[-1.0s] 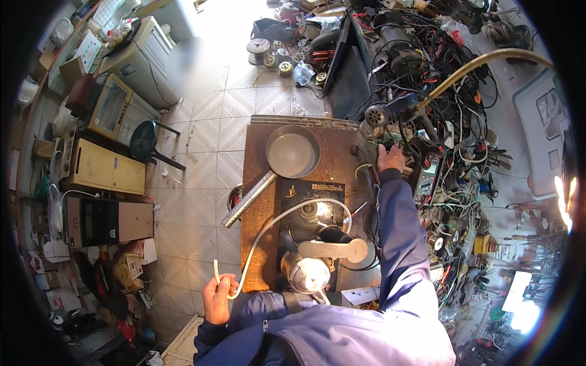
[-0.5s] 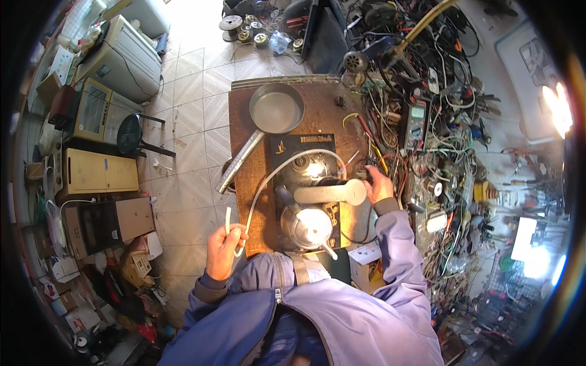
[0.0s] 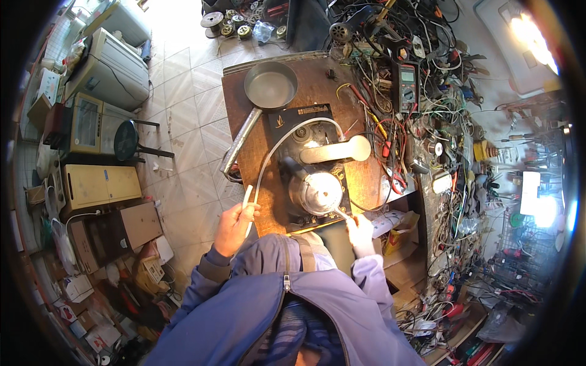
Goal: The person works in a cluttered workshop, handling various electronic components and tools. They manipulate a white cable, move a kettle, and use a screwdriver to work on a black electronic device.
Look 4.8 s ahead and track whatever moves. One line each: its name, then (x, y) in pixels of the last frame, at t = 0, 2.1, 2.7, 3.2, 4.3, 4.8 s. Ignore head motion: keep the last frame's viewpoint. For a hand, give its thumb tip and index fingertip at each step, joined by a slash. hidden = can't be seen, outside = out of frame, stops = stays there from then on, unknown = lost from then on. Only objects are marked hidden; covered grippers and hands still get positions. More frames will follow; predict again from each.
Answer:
stainless steel kettle: (317, 192) (317, 192) (317, 193) (323, 194) (280, 348) (267, 356)
white flexible hose: (273, 151) (259, 172) (268, 162) (267, 165) (292, 128) (286, 144)
left hand: (250, 208)/(256, 208) (225, 235)/(230, 235) (232, 224)/(237, 225) (224, 203)/(227, 205) (285, 201)/(277, 200) (290, 227)/(289, 226)
right hand: (347, 219)/(349, 218) (285, 215)/(290, 212) (283, 204)/(279, 211) (292, 207)/(286, 215) (251, 318)/(258, 322) (238, 333)/(235, 332)

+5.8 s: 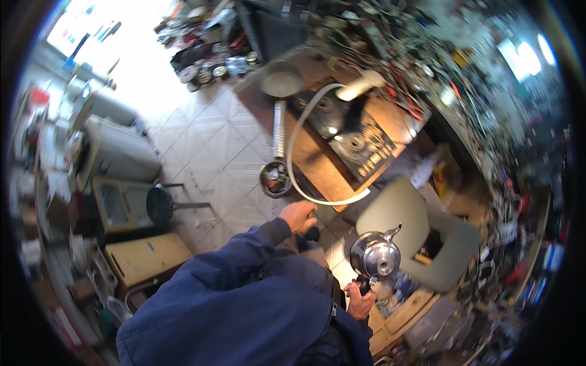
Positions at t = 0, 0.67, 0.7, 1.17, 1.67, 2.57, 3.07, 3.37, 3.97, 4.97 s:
stainless steel kettle: (375, 256) (264, 187) (252, 184) (152, 159) (119, 133) (96, 110) (83, 102) (81, 99) (77, 103) (71, 122)
left hand: (313, 222)/(313, 211) (242, 283)/(243, 285) (241, 282)/(242, 285) (190, 243)/(193, 244) (182, 219)/(187, 222) (133, 171)/(136, 171) (86, 124)/(91, 120) (82, 115)/(83, 106) (87, 122)/(92, 119) (126, 106)/(132, 104)
right hand: (352, 285)/(353, 287) (285, 225)/(281, 220) (274, 222)/(271, 217) (182, 184)/(172, 174) (134, 137)/(133, 136) (105, 106)/(106, 108) (90, 95)/(91, 96) (87, 94)/(89, 94) (82, 96)/(84, 97) (74, 118)/(77, 116)

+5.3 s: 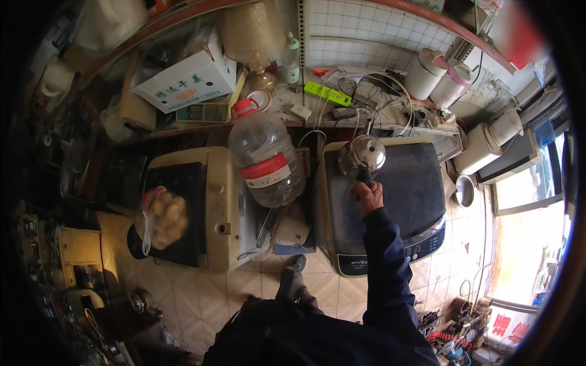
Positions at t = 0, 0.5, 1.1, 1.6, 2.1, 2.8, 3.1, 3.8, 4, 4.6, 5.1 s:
white flexible hose: hidden hidden hidden (96, 323) (96, 323) (96, 323) (96, 323) (96, 320) (93, 321) (81, 323) (78, 324)
left hand: (228, 315)/(230, 319) (234, 325)/(237, 326) (238, 348)/(244, 349) (225, 340)/(233, 341) (184, 322)/(191, 323) (110, 301)/(112, 300) (100, 300)/(104, 301) (101, 308)/(101, 306) (98, 309)/(97, 307) (87, 313)/(87, 314) (87, 315)/(88, 315)
right hand: (356, 183)/(355, 191) (340, 250)/(341, 252) (259, 290)/(263, 292) (218, 273)/(223, 270) (129, 254)/(130, 253) (114, 243)/(116, 243) (94, 236)/(94, 235) (84, 282)/(84, 281) (88, 295)/(88, 294) (83, 313)/(87, 316) (78, 320)/(82, 323)

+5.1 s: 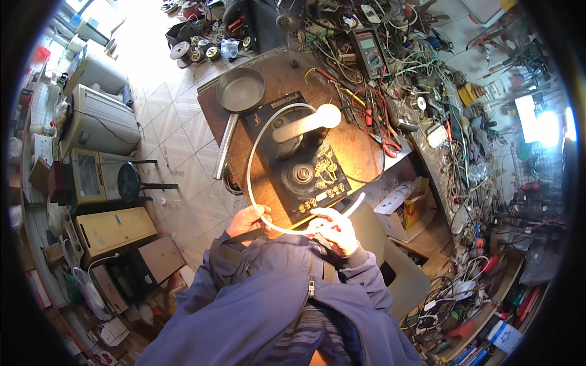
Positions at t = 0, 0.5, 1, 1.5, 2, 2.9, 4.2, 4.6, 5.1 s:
saucepan with long metal handle: (241, 91) (241, 91) (241, 91) (246, 92) (232, 89) (134, 215) (43, 213) (39, 195) (43, 187)
white flexible hose: (250, 190) (276, 165) (279, 152) (280, 157) (280, 158) (274, 145) stops
left hand: (257, 208)/(266, 210) (282, 193)/(287, 192) (234, 165)/(215, 159) (254, 155)/(247, 158) (248, 158)/(240, 160) (186, 264)/(184, 267) (69, 232)/(71, 236) (57, 211)/(58, 215) (59, 203)/(60, 207)
right hand: (318, 231)/(314, 212) (341, 180)/(337, 183) (359, 145)/(359, 150) (364, 173)/(363, 174) (358, 177)/(357, 178) (307, 193)/(305, 190) (195, 178)/(200, 176) (164, 203)/(170, 201) (157, 209)/(164, 208)

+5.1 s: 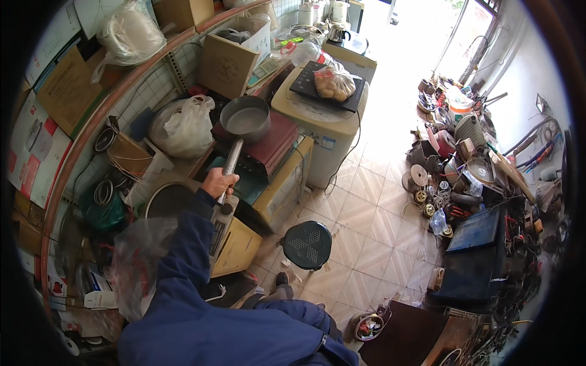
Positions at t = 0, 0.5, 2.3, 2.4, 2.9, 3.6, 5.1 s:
saucepan with long metal handle: (245, 120) (257, 119) hidden hidden hidden hidden (479, 356)
left hand: (238, 176)/(232, 181) (236, 169)/(232, 173) outside outside outside outside outside
right hand: (332, 323)/(333, 324) (323, 335)/(324, 336) outside outside outside outside (451, 348)/(449, 348)

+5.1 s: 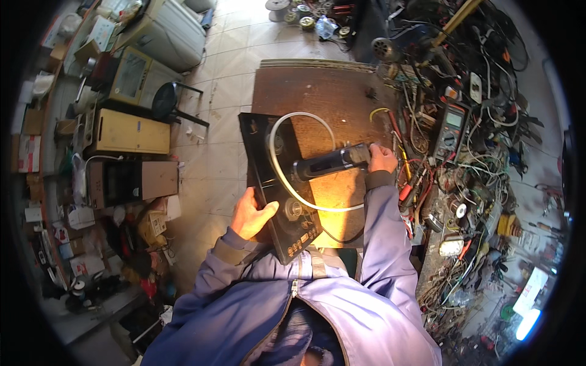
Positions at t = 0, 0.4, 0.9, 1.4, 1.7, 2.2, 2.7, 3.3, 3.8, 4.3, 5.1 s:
black electric tea stove with faucet: (282, 186) (285, 185) (290, 186) (293, 183) (291, 185) (289, 185) (300, 192) (303, 192) (314, 190) (321, 193) (312, 191)
red-handled screwdriver: (405, 191) (405, 191) (405, 191) (405, 191) (405, 191) (405, 191) (405, 191) (405, 191) (405, 191) (405, 191) (412, 178)
left hand: (276, 206)/(268, 190) (278, 202)/(271, 188) (294, 199)/(282, 185) (307, 198)/(284, 179) (302, 194)/(286, 181) (253, 99)/(271, 105) (213, 155)/(229, 166) (212, 182)/(227, 188) (339, 202)/(340, 174) (337, 199)/(334, 179) (340, 198)/(338, 181)
right hand: (373, 144)/(374, 148) (453, 194)/(450, 193) (470, 231)/(469, 227) (315, 247)/(338, 226) (301, 243)/(315, 227) (318, 238)/(321, 227) (361, 210)/(356, 199) (370, 171)/(361, 174) (356, 192)/(358, 172) (384, 207)/(387, 206) (397, 178)/(400, 175)

